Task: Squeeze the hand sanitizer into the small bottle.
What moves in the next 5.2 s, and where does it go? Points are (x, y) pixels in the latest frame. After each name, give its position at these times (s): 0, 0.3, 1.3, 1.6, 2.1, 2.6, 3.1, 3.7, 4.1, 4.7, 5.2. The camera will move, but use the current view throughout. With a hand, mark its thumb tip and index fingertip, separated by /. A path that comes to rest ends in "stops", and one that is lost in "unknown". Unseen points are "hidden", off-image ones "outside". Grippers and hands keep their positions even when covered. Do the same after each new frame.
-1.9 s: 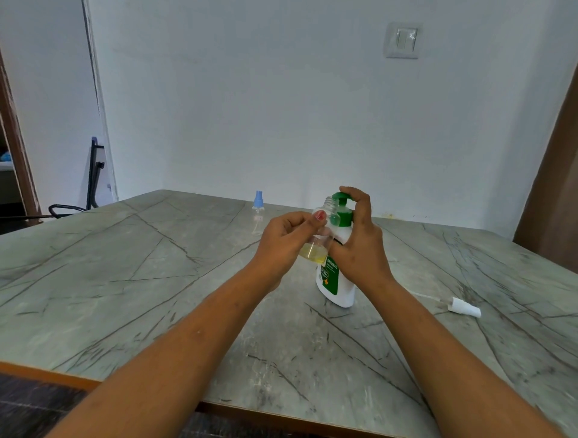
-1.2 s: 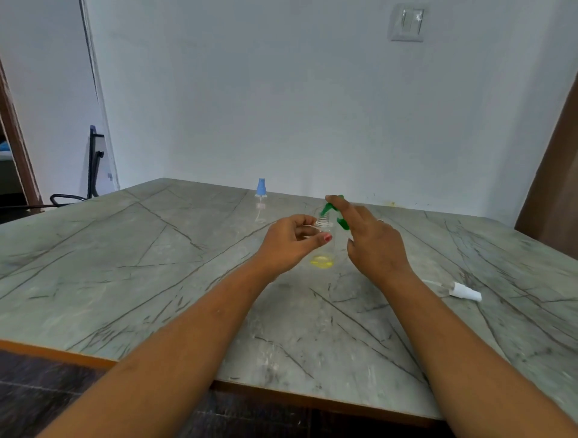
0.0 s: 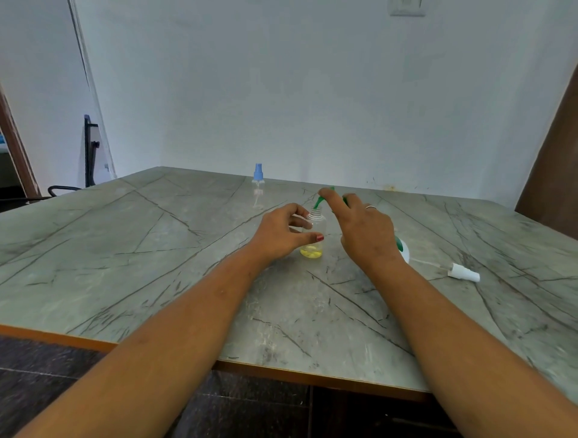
left hand: (323, 232)/(309, 212) (323, 231)/(309, 212) (320, 228)/(306, 206) (319, 226)/(303, 204) (319, 224)/(302, 204) (322, 226)/(305, 203) (324, 232)/(309, 209) (325, 232)/(309, 210) (327, 233)/(308, 214) stops
right hand: (348, 228)/(325, 188) (344, 226)/(326, 189) (315, 184)/(319, 186) (317, 234)/(315, 178) (322, 235)/(316, 182) (332, 235)/(326, 185) (332, 235)/(325, 185) (330, 234)/(325, 188) stops

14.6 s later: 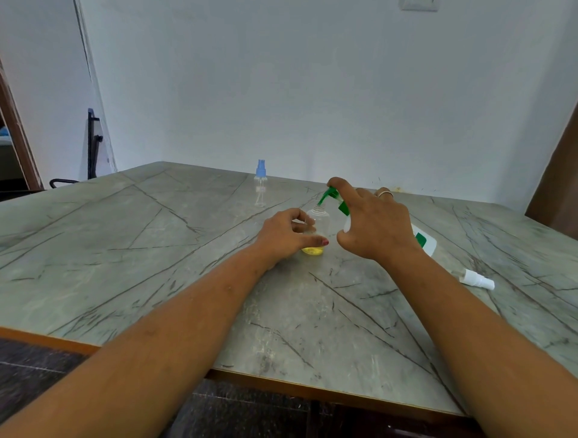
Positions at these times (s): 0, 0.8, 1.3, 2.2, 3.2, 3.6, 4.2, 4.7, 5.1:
white sanitizer bottle with green pump: (381, 229) (378, 225) (380, 224) (385, 215) (383, 218) (380, 221) stops

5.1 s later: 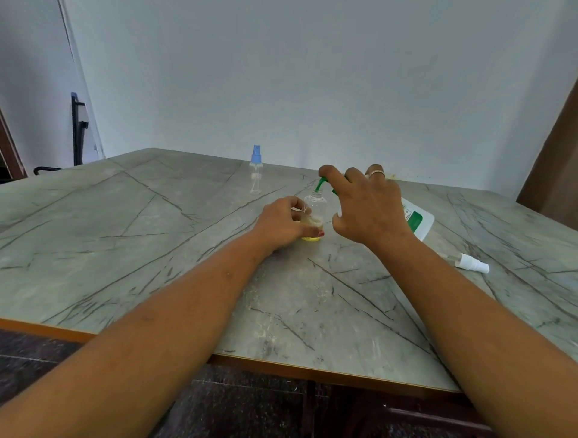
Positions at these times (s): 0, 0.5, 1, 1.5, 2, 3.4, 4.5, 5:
white sanitizer bottle with green pump: (377, 206) (380, 203) (380, 198) (378, 197) (378, 193) (379, 202) (371, 212) (377, 206)

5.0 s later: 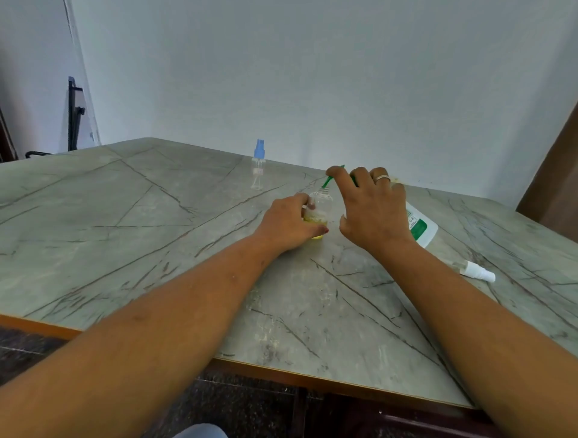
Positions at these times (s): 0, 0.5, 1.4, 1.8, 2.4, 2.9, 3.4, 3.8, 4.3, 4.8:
white sanitizer bottle with green pump: (384, 208) (383, 204) (381, 196) (384, 195) (387, 197) (386, 199) (376, 212) (368, 217) (375, 219) (388, 206)
right hand: (347, 216)/(336, 172) (347, 213)/(335, 168) (345, 209)/(332, 163) (348, 208)/(333, 163) (349, 208)/(334, 165) (349, 209)/(333, 167) (335, 212)/(332, 166) (328, 215)/(320, 171) (341, 198)/(344, 154) (339, 181)/(339, 153)

